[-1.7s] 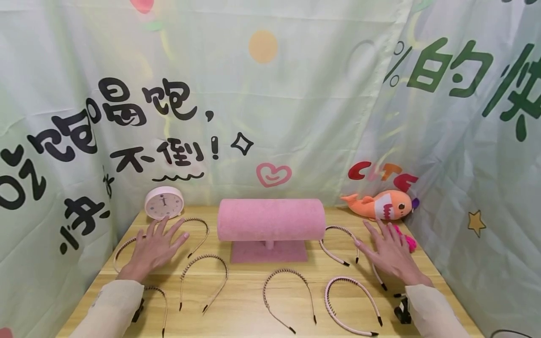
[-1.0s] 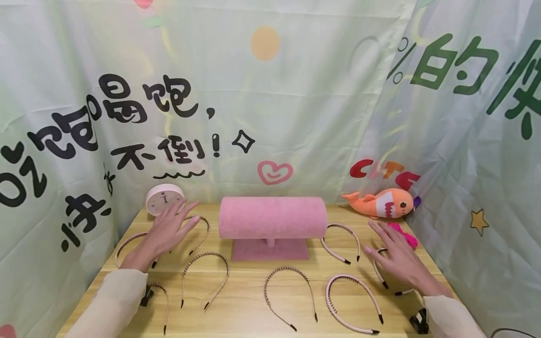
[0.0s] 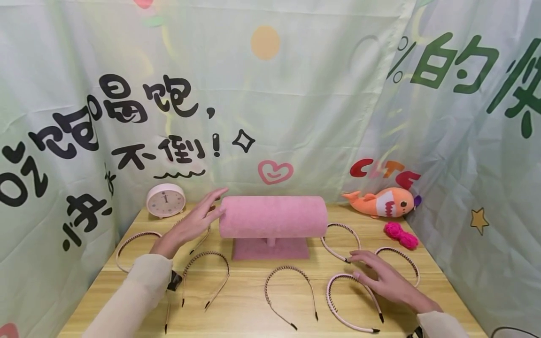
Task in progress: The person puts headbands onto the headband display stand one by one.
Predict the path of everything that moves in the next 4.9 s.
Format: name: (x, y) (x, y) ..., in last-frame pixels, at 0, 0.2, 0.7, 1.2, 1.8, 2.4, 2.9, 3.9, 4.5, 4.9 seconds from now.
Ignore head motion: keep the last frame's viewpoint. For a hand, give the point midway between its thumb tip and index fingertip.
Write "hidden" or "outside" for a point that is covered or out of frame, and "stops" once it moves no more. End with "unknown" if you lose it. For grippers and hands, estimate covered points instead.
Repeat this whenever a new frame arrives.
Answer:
pale pink toothed headband: (354, 302) (354, 302) (354, 302) (353, 301) (357, 298) (357, 297) (355, 295) stops
right hand: (356, 269) (353, 273) (351, 281) (350, 281) (356, 277) (359, 275) (362, 274) (366, 273) stops

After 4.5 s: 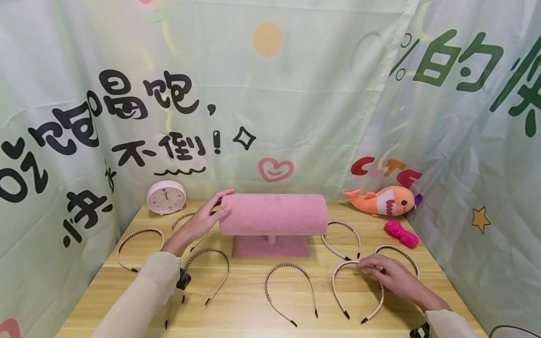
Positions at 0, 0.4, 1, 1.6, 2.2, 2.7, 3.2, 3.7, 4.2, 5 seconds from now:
pale pink toothed headband: (358, 291) (358, 290) (359, 290) (358, 287) (359, 282) (359, 278) (359, 272) (359, 251) (347, 225) (333, 214)
right hand: (366, 271) (367, 270) (367, 270) (370, 270) (374, 268) (381, 265) (383, 260) (382, 241) (369, 217) (343, 203)

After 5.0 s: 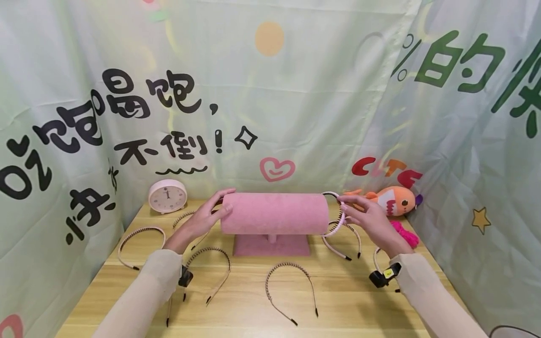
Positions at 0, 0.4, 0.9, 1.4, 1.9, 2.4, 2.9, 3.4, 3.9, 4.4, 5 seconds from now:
pale pink toothed headband: (334, 214) (326, 213) (324, 213) (321, 213) (315, 213) (305, 212) (296, 212) (290, 212) (283, 212) (278, 212) (279, 212)
right hand: (344, 203) (334, 200) (331, 200) (329, 206) (322, 208) (310, 206) (302, 205) (297, 205) (290, 205) (284, 205) (293, 212)

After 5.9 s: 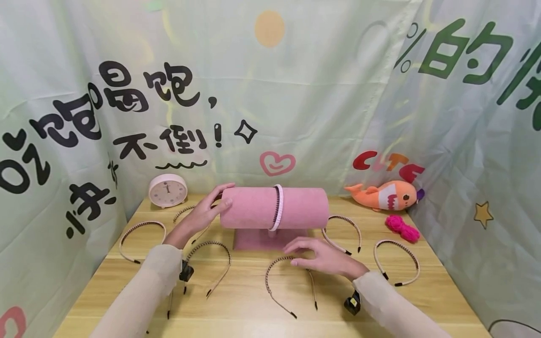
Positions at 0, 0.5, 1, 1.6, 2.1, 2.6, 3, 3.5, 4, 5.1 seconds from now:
thin pink and black headband: (291, 285) (291, 285) (289, 291) (289, 293) (293, 296) (297, 298) (297, 297) (302, 293) (313, 284) (339, 253)
right hand: (291, 260) (293, 267) (289, 272) (295, 268) (298, 267) (304, 268) (308, 270) (319, 268) (334, 264) (364, 240)

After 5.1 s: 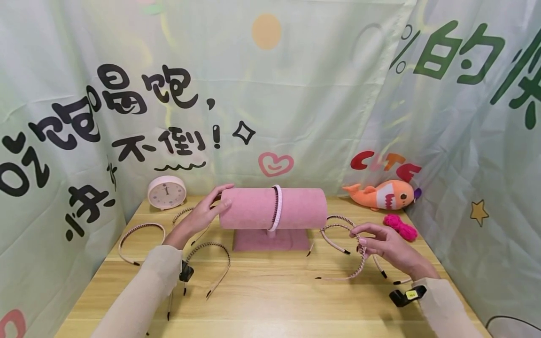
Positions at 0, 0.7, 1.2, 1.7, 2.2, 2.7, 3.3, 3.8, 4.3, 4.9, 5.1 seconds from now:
thin pink and black headband: (337, 252) (340, 225) (339, 211) (326, 208) (322, 208) (321, 208) (312, 208) (299, 208) (290, 208) (285, 208) (284, 208)
right hand: (362, 239) (364, 216) (353, 203) (338, 196) (327, 194) (328, 197) (319, 197) (306, 197) (295, 197) (291, 197) (290, 198)

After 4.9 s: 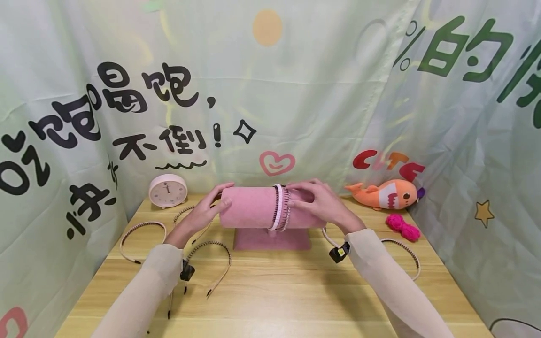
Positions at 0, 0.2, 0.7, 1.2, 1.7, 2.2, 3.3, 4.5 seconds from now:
right hand: (292, 196) (291, 198) (300, 191) (334, 191) (374, 207) (398, 225) (413, 249) (416, 249)

